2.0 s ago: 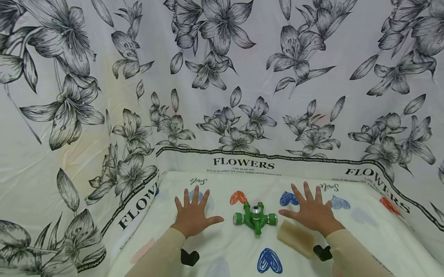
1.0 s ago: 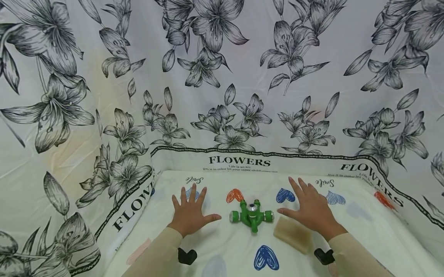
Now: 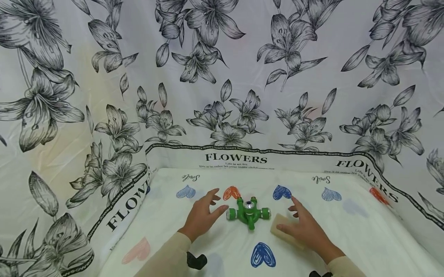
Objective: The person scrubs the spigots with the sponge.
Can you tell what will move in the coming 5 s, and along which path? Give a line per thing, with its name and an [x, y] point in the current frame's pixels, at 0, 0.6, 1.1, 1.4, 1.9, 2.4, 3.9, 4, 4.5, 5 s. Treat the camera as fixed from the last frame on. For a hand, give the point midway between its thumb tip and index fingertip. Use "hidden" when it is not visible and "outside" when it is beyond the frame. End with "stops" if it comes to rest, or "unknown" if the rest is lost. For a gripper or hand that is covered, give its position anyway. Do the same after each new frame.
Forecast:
green plastic spigot: [250, 213] [250, 213] [251, 214] [251, 214] [251, 212] [247, 194] [254, 197] [255, 197] [259, 198] [256, 196]
beige sponge: [284, 230] [281, 226] [284, 209] [284, 200] [279, 195] [272, 196] [269, 194] [270, 192] [278, 188] [271, 193]
left hand: [219, 198] [237, 198] [247, 202] [249, 205] [248, 205] [238, 184] [246, 188] stops
right hand: [280, 211] [275, 225] [279, 209] [278, 201] [273, 196] [265, 195] [262, 193] [264, 191] [271, 186] [264, 192]

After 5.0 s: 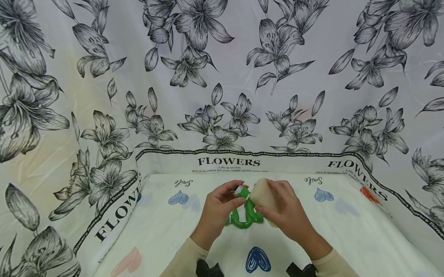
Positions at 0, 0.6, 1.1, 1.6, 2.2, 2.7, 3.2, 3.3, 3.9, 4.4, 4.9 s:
beige sponge: [263, 196] [254, 205] [257, 203] [262, 199] [269, 195] [261, 203] [256, 210] [256, 210] [261, 204] [270, 199] [257, 209]
right hand: [257, 195] [248, 205] [250, 204] [257, 199] [265, 194] [255, 203] [249, 211] [248, 211] [255, 204] [264, 197] [251, 209]

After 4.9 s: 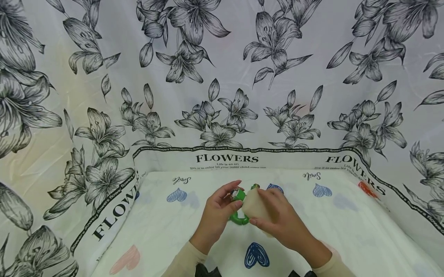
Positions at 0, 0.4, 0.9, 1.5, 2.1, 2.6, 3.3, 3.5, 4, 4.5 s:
green plastic spigot: [243, 195] [240, 195] [245, 197] [244, 201] [248, 203] [249, 203] [244, 201] [244, 202] [240, 199] [244, 202]
beige sponge: [255, 205] [254, 208] [267, 200] [264, 201] [269, 194] [270, 192] [263, 201] [263, 201] [258, 207] [263, 203]
left hand: [237, 193] [233, 194] [231, 196] [238, 200] [239, 203] [240, 203] [236, 200] stops
right hand: [249, 206] [246, 208] [259, 198] [256, 199] [262, 192] [265, 188] [254, 199] [254, 198] [250, 205] [254, 200]

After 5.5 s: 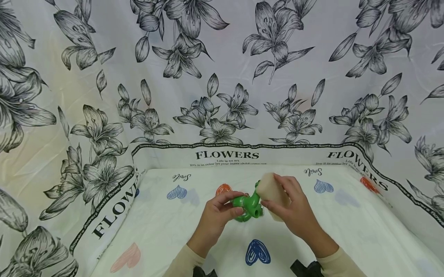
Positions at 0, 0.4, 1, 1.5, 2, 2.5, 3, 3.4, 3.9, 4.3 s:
green plastic spigot: [250, 203] [245, 201] [241, 197] [243, 211] [245, 205] [249, 204] [248, 204] [240, 198] [240, 195] [240, 199]
beige sponge: [271, 192] [264, 199] [258, 207] [255, 204] [259, 202] [267, 195] [265, 197] [255, 205] [253, 207] [257, 204]
left hand: [240, 202] [237, 200] [234, 197] [246, 211] [249, 217] [249, 216] [248, 215] [244, 212] [241, 210] [246, 212]
right hand: [263, 190] [255, 195] [250, 200] [247, 201] [250, 198] [259, 190] [257, 192] [246, 201] [244, 205] [248, 200]

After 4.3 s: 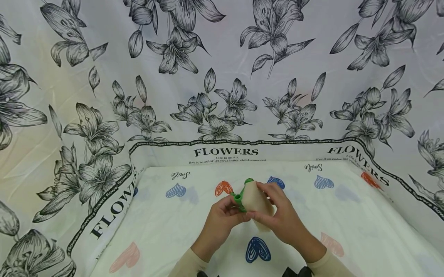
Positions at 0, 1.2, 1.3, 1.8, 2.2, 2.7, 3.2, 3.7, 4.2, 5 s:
green plastic spigot: [239, 198] [239, 197] [236, 191] [234, 189] [236, 190] [241, 194] [238, 191] [236, 189] [240, 193] [241, 196]
beige sponge: [256, 203] [256, 205] [250, 210] [246, 212] [253, 206] [261, 206] [253, 210] [250, 212] [255, 211] [257, 213]
left hand: [245, 210] [242, 207] [238, 203] [233, 198] [233, 199] [238, 203] [237, 201] [235, 199] [238, 203] [240, 204]
right hand: [247, 199] [246, 200] [241, 206] [236, 209] [242, 200] [249, 196] [243, 203] [240, 207] [244, 203] [246, 203]

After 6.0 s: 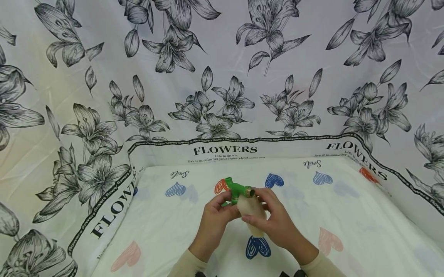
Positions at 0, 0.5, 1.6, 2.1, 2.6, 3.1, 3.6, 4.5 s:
beige sponge: [251, 211] [257, 205] [246, 214] [256, 205] [253, 208] [248, 214] [252, 209] [246, 214]
left hand: [235, 200] [238, 203] [232, 201] [238, 204] [236, 203] [233, 197] [233, 198] [227, 197]
right hand: [240, 205] [247, 197] [236, 209] [246, 198] [244, 202] [237, 208] [242, 202] [236, 209]

